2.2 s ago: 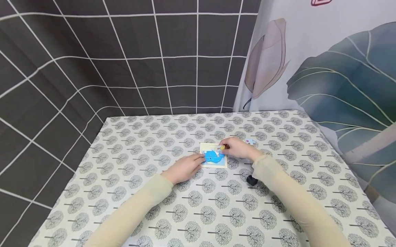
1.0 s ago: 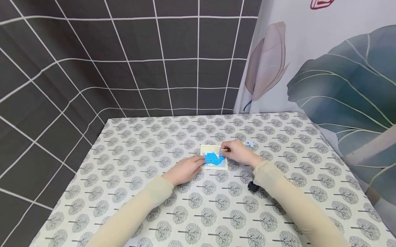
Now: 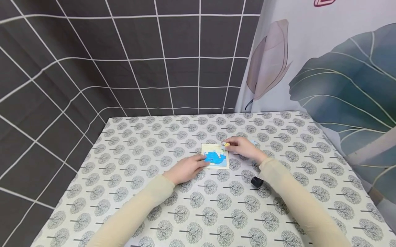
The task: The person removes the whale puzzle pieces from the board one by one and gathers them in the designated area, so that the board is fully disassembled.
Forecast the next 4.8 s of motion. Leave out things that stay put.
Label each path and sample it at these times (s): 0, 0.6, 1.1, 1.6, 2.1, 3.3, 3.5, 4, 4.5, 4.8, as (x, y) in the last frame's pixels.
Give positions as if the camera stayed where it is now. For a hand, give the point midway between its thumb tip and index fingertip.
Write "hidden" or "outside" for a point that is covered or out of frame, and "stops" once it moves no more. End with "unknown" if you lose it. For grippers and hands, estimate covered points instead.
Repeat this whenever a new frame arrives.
light blue puzzle piece with yellow sun: (225, 146) (241, 137) (258, 135) (262, 140) stops
right hand: (227, 145) (244, 136) (261, 132) (266, 138) stops

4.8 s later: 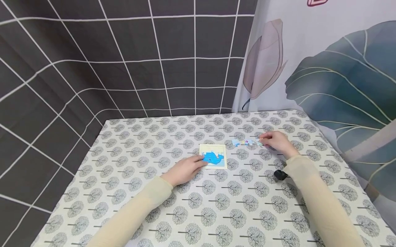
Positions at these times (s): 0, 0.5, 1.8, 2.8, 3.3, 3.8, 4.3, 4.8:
right hand: (262, 140) (263, 140) (263, 140) (262, 139) (254, 137) (230, 139) (212, 151) (209, 156)

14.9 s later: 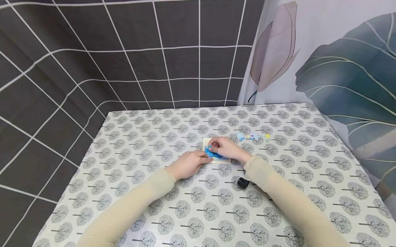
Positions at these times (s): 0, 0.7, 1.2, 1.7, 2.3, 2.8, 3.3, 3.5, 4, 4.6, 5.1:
blue whale head puzzle piece: (209, 149) (209, 149) (209, 149) (208, 148) (208, 148) (208, 148) (211, 139) (209, 140) (209, 140) (224, 131) (243, 136)
right hand: (212, 149) (212, 151) (212, 150) (211, 150) (212, 150) (211, 149) (214, 143) (214, 142) (213, 142) (230, 130) (249, 134)

